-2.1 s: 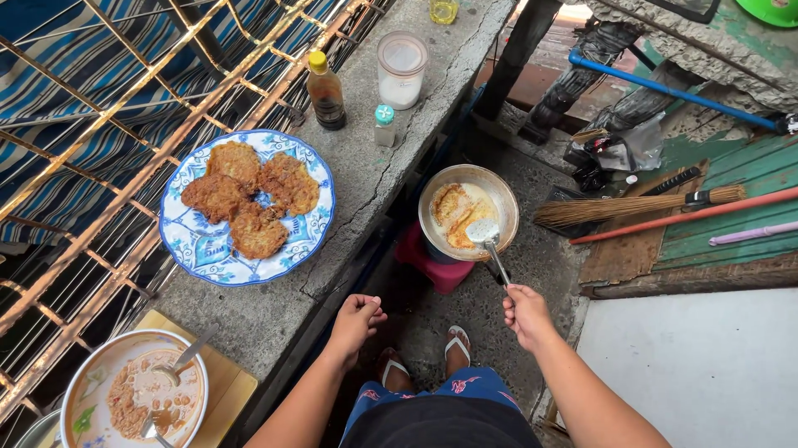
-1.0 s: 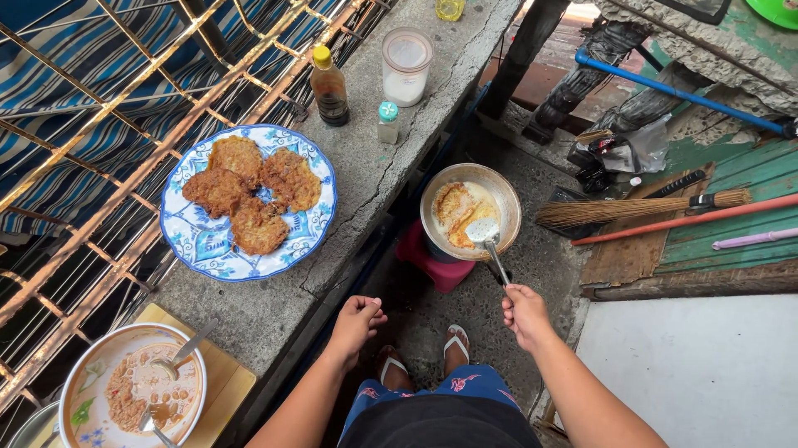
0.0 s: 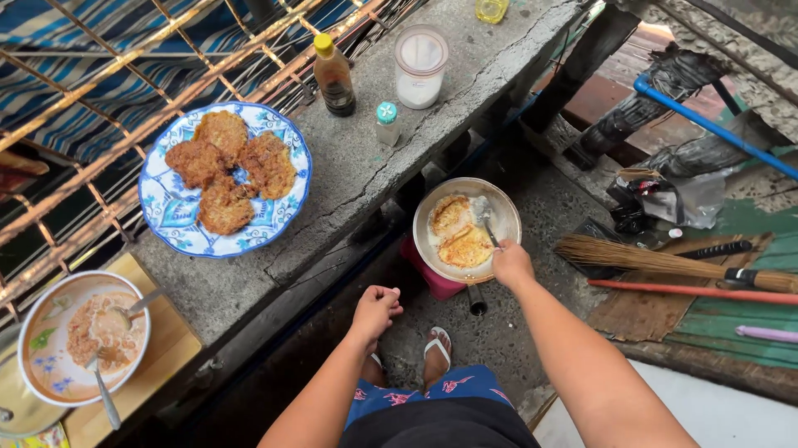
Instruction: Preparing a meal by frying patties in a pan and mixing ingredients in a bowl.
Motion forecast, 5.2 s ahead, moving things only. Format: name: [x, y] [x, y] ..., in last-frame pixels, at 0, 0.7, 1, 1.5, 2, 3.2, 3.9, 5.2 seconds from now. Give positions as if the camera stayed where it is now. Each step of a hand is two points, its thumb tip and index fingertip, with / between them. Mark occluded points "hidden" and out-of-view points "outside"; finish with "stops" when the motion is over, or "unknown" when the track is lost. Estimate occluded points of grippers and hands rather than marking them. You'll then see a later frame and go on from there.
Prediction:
metal spatula: [485, 220] [484, 218] [496, 215] [484, 242] [488, 247] [497, 265] [500, 270] [507, 236]
oval golden patty: [466, 246] [466, 246] [466, 246] [466, 246] [466, 246] [471, 242] [478, 234] [483, 206]
left hand: [396, 290]/[393, 295] [401, 277]/[397, 284] [400, 275]/[397, 280] [406, 274]/[405, 278] [408, 274]/[406, 279] [412, 268]/[410, 273] [410, 273]/[408, 279] [406, 276]/[404, 281]
right hand: [497, 247]/[501, 242] [505, 244]/[505, 240] [523, 245]/[523, 235] [520, 271]/[512, 260] [527, 273]/[516, 261] [533, 286]/[527, 277] [531, 285]/[526, 278] [535, 261]/[532, 255]

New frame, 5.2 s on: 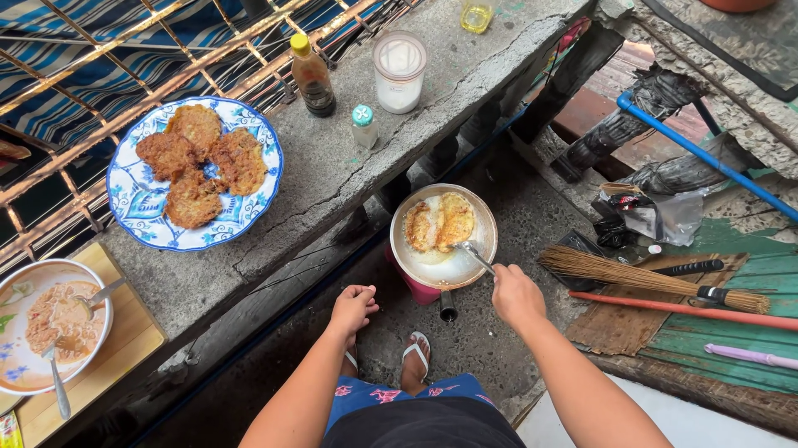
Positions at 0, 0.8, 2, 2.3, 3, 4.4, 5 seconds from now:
metal spatula: [473, 251] [458, 258] [442, 236] [443, 238] [437, 247] [427, 259] [437, 251]
small browned patty: [421, 227] [421, 227] [417, 243] [415, 246] [411, 250] [409, 239] [414, 232]
left hand: [373, 288]/[372, 292] [371, 288]/[370, 293] [351, 292]/[351, 297] [349, 294]/[349, 298] [344, 292]/[344, 296] [339, 296]/[339, 301] [332, 298]/[332, 303]
right hand: [498, 277]/[496, 271] [492, 283]/[492, 276] [462, 265]/[462, 262] [460, 271]/[459, 267] [460, 283]/[461, 280] [451, 295]/[457, 289] [458, 287]/[463, 280]

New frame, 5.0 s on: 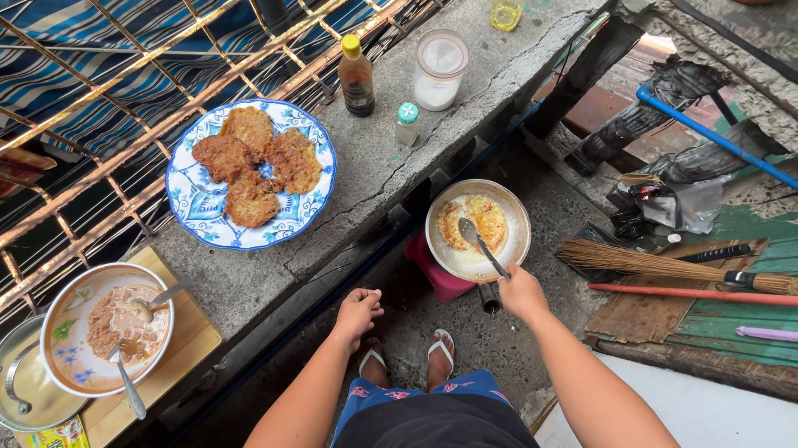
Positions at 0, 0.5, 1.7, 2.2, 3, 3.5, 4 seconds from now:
metal spatula: [479, 243] [491, 248] [486, 261] [487, 260] [481, 251] [478, 255] [486, 261]
blue patterned plate of fried patties: [251, 174] [251, 174] [251, 174] [251, 174] [262, 167] [272, 167] [279, 170]
left hand: [378, 292]/[377, 297] [377, 292]/[376, 297] [369, 295]/[368, 299] [367, 294]/[367, 298] [253, 227]/[260, 223] [255, 220]/[264, 211] [261, 232]/[266, 211]
right hand: [503, 277]/[506, 271] [510, 284]/[516, 279] [503, 299]/[509, 294] [504, 295]/[511, 289] [500, 285]/[504, 278] [497, 288]/[499, 282] [503, 293]/[503, 291]

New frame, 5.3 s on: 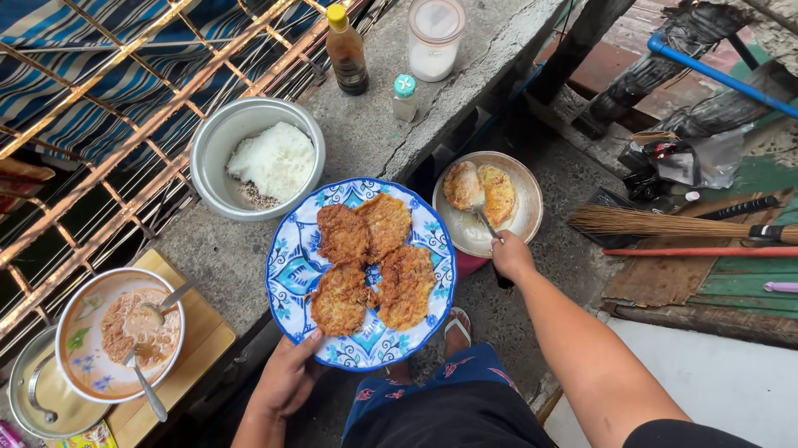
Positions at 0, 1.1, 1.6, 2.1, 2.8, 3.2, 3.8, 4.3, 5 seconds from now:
metal spatula: [480, 212] [476, 206] [476, 206] [467, 193] [465, 199] [467, 199] [468, 203] [481, 214] [492, 221]
blue patterned plate of fried patties: [360, 274] [366, 270] [357, 275] [366, 291] [379, 299] [382, 300] [384, 298] [382, 301] [389, 297]
small browned patty: [463, 185] [451, 194] [450, 197] [442, 194] [438, 204] [441, 206] [444, 207] [447, 211] [453, 208]
left hand: [318, 331]/[326, 311] [327, 325]/[338, 312] [323, 329]/[332, 316] [334, 345]/[343, 332] [355, 346]/[361, 337] [359, 346]/[365, 337] [361, 344]/[365, 335] [359, 347]/[364, 336] [365, 341]/[370, 332]
right hand: [493, 238]/[497, 236] [489, 233]/[495, 229] [496, 236]/[500, 223] [498, 217]/[495, 211] [501, 211]/[494, 203] [502, 211]/[500, 202] [499, 219]/[496, 208] [521, 218]/[519, 217] [540, 244]/[532, 240]

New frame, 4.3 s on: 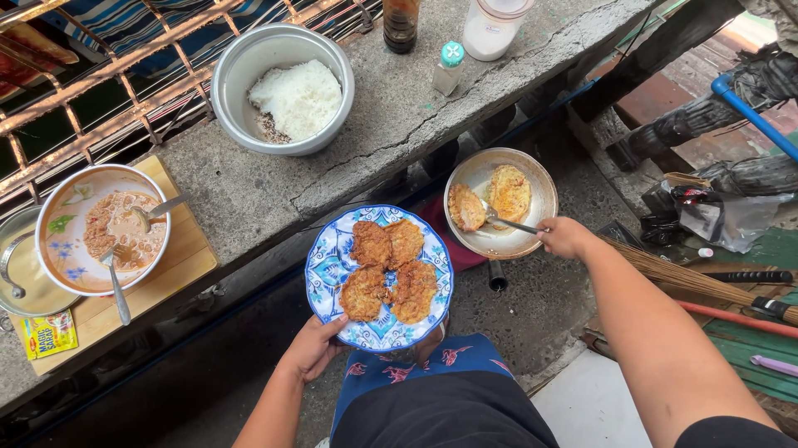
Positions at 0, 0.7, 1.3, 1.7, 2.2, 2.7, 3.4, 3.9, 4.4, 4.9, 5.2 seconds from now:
metal spatula: [499, 220] [507, 230] [511, 210] [512, 198] [505, 207] [505, 213] [520, 215] [532, 174] [516, 193] [518, 215] [516, 208]
blue patterned plate of fried patties: [379, 277] [387, 275] [393, 274] [393, 277] [391, 274] [395, 273] [403, 265] [400, 269] stops
small browned patty: [466, 208] [473, 206] [474, 199] [474, 199] [472, 208] [469, 207] [487, 201] [485, 197] [484, 214] [481, 217] [479, 208]
left hand: [345, 316]/[353, 307] [352, 311]/[359, 304] [357, 309]/[364, 303] [360, 313]/[366, 306] [358, 310]/[363, 304] [362, 309]/[367, 303] [369, 300]/[375, 293] [365, 302]/[370, 297] stops
right hand: [538, 235]/[536, 233] [550, 265]/[542, 259] [543, 234]/[542, 227] [564, 198]/[551, 198] [549, 204]/[555, 206] [549, 214]/[556, 220] [566, 229]/[573, 236] [579, 187]/[580, 188] [558, 188]/[552, 189] [566, 215]/[572, 220] [559, 216]/[566, 219]

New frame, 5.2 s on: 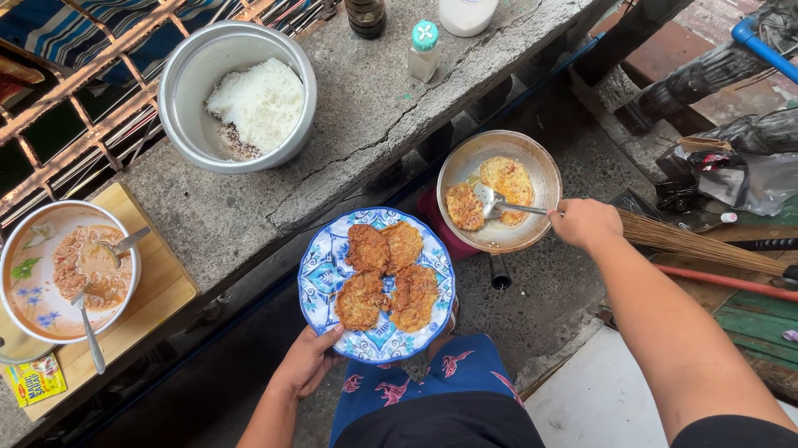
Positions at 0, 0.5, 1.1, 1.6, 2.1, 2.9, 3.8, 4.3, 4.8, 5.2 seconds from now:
metal spatula: [504, 205] [501, 207] [501, 203] [500, 207] [511, 214] [555, 214] [568, 216] [567, 215] [563, 212] [555, 205]
blue patterned plate of fried patties: [377, 285] [375, 285] [380, 286] [384, 285] [387, 286] [411, 270] [428, 256] stops
small browned patty: [465, 207] [463, 201] [460, 191] [459, 194] [476, 200] [517, 194] [526, 190] [523, 190] [519, 187] [504, 180]
left hand: [340, 324]/[350, 315] [339, 323]/[348, 316] [343, 325]/[351, 316] [347, 324]/[356, 315] [350, 324]/[358, 316] [371, 300]/[379, 293] [387, 284]/[395, 276] stops
right hand: [550, 212]/[559, 214] [545, 216]/[554, 215] [542, 219]/[553, 220] [545, 223]/[555, 232] [555, 233]/[565, 243] [602, 242]/[609, 257] [616, 249]/[622, 264] [614, 248]/[620, 262] [612, 244]/[619, 260] [609, 235]/[617, 249]

